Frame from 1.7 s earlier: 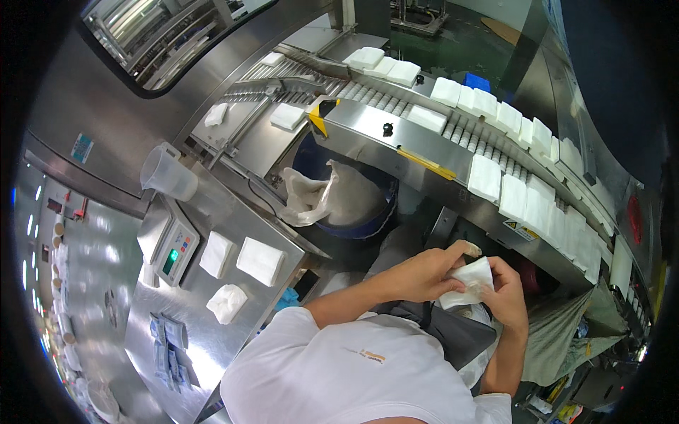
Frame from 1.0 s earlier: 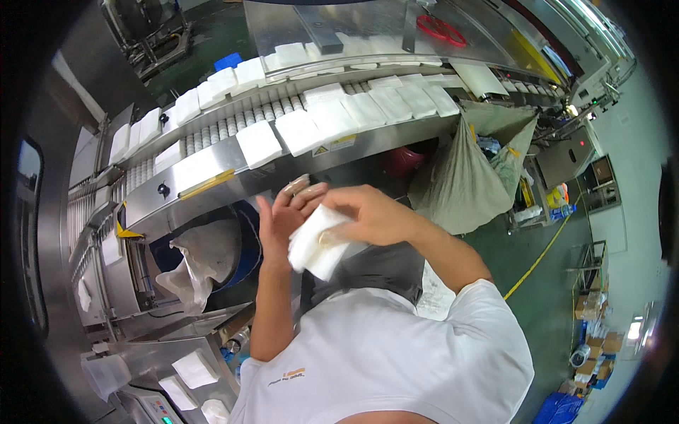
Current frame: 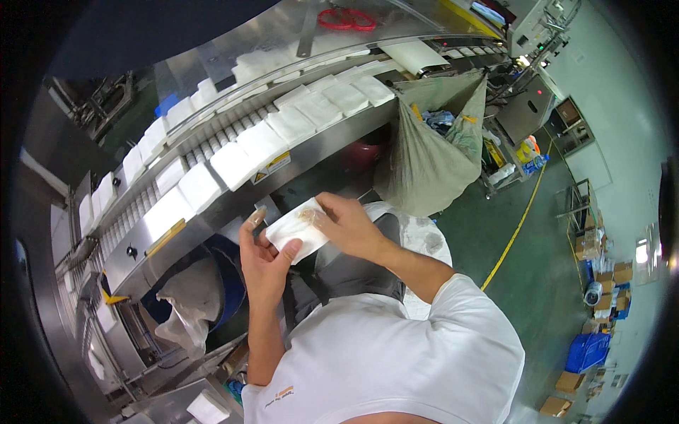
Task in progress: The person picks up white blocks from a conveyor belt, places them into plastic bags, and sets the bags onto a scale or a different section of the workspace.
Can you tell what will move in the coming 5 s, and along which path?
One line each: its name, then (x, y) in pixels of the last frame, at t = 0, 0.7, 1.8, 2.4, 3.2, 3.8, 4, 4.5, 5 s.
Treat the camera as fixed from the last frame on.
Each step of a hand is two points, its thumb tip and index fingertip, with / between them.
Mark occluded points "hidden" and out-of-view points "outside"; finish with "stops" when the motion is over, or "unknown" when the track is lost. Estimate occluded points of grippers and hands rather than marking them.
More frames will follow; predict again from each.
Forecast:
white stack of folded wipes: (298, 230) (378, 111) (417, 85) stops
white stack of folded wipes: outside outside outside outside (212, 358) (261, 284) (271, 263) (304, 262) (303, 242)
left hand: (296, 238)/(267, 213) (315, 209)/(295, 182) (294, 292)/(272, 269) outside (227, 359)/(202, 355) (252, 282)/(248, 262) (259, 261)/(257, 248) (293, 256)/(280, 241) (280, 241)/(275, 231)
right hand: (310, 217)/(312, 215) (388, 113)/(382, 110) (390, 114)/(392, 109) (239, 326)/(234, 328) (245, 366)/(215, 343) (280, 273)/(266, 258) (290, 269)/(276, 239) (322, 259)/(304, 228) (319, 243)/(313, 223)

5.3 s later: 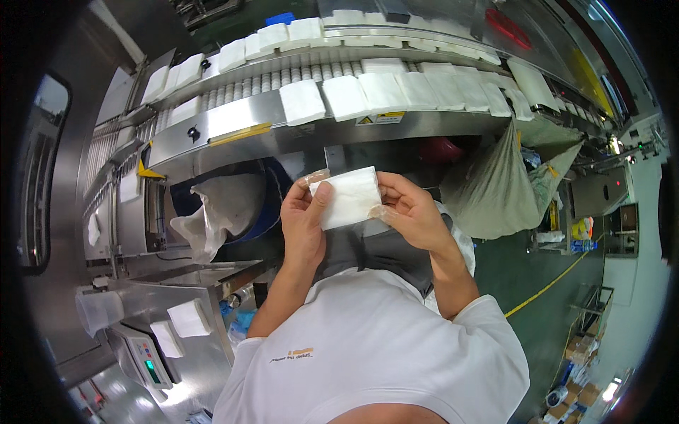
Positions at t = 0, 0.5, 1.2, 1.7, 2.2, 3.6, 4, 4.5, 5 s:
white stack of folded wipes: (346, 197) (319, 203) (314, 191) (332, 111) (259, 130) (260, 111) stops
left hand: (327, 186)/(324, 177) (297, 194)/(298, 179) (306, 203)/(286, 176) (290, 192)/(274, 168) (253, 143)/(243, 135) (187, 337)/(172, 340) (180, 336)/(165, 339) (185, 314)/(174, 311) (177, 337)/(171, 337)
right hand: (374, 215)/(368, 177) (333, 205)/(331, 175) (330, 191)/(327, 172) (353, 105)/(346, 92) (279, 141)/(284, 127) (300, 223)/(294, 219) (317, 253)/(314, 251) stops

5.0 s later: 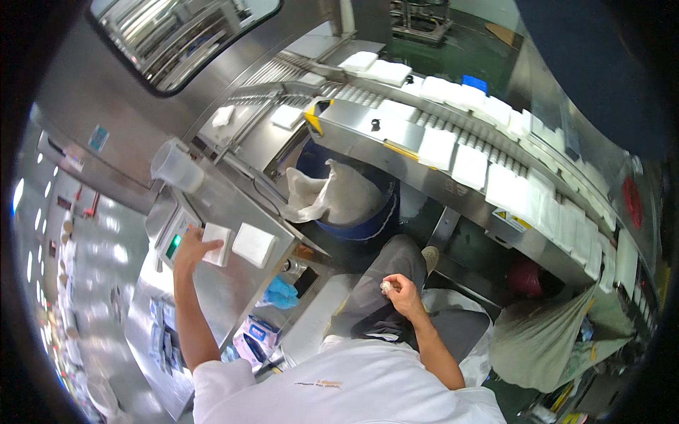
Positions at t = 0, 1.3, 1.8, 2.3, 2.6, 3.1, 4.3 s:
white stack of folded wipes: (215, 244) (213, 294) (202, 286) (209, 276) (202, 272) (130, 277) (147, 292)
white stack of folded wipes: (254, 244) (254, 244) (266, 263) (307, 248) (332, 255) (331, 283) (425, 284)
left hand: (218, 244)/(212, 239) (233, 297)/(219, 273) (219, 285)/(208, 265) (219, 276)/(209, 257) (215, 267)/(206, 253) (138, 272)/(133, 270) (414, 293)/(424, 272)
right hand: (387, 286)/(387, 283) (282, 277)/(262, 237) (288, 274)/(265, 252) (325, 246)/(318, 229) (340, 257)/(338, 241) (340, 275)/(330, 261) (424, 301)/(435, 277)

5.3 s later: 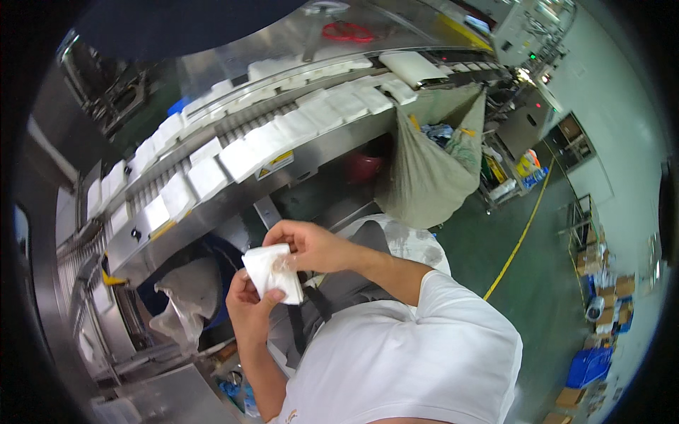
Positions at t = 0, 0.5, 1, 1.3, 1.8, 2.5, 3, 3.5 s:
white stack of folded wipes: (273, 273) (260, 278) (244, 319) (234, 342) (248, 283) (269, 265) (284, 268) (296, 266)
left hand: (283, 291)/(263, 270) (266, 293)/(238, 273) (254, 331)/(214, 316) (232, 353)/(200, 340) (248, 307)/(216, 287) (259, 279)/(239, 263) (278, 279)/(256, 261) (302, 280)/(261, 251)
right hand: (278, 269)/(265, 248) (262, 272)/(248, 251) (262, 308)/(239, 289) (249, 334)/(231, 322) (264, 271)/(255, 264) (283, 248)/(278, 250) (297, 266)/(291, 252) (306, 259)/(299, 248)

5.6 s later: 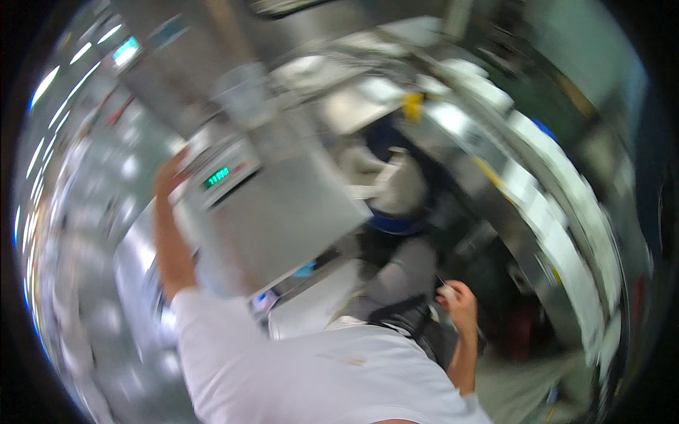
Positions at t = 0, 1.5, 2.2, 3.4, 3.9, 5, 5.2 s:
white stack of folded wipes: (195, 147) (438, 260) (440, 258) (450, 258) (454, 252) (558, 150) (544, 128)
left hand: (192, 160)/(189, 152) (441, 257)/(446, 236) (433, 259)/(441, 234) (439, 260)/(447, 235) (445, 255)/(450, 230) (449, 253)/(454, 243) (449, 258)/(454, 244)
right hand: (447, 290)/(447, 283) (442, 269)/(446, 260) (443, 269)/(446, 261) (454, 267)/(455, 263) (463, 264)/(463, 255) (560, 162)/(559, 162) (543, 131)/(544, 132)

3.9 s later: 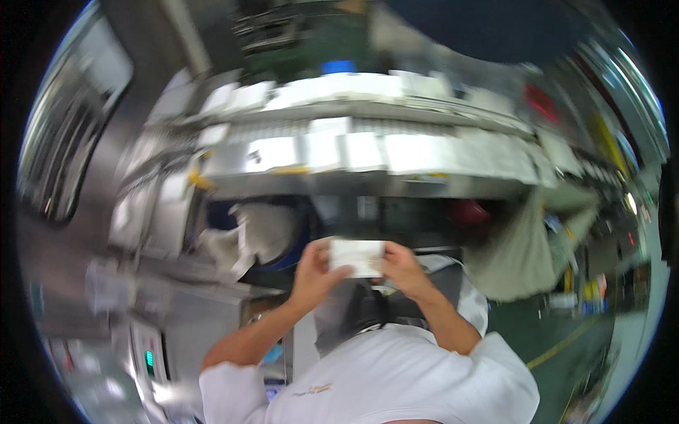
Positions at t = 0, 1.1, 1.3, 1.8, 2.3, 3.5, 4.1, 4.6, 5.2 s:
white stack of folded wipes: (356, 258) (383, 83) (359, 74) (303, 83) (288, 93) hidden hidden hidden hidden
blue plastic wipes packet: hidden hidden hidden hidden hidden outside outside (173, 351) (355, 254)
left hand: (349, 269)/(337, 243) (350, 266)/(350, 251) (353, 270)/(350, 251) (362, 269)/(360, 250) (341, 269)/(338, 249) (213, 359)/(195, 354) (176, 415)/(166, 422) (191, 367)/(176, 355) (364, 268)/(354, 246)
right hand: (373, 261)/(368, 250) (392, 94)/(392, 93) (359, 78)/(361, 77) (318, 76)/(328, 80) (295, 114)/(295, 107) (287, 236)/(272, 232) (297, 273)/(288, 267) (291, 316)/(277, 306) (366, 258)/(358, 241)

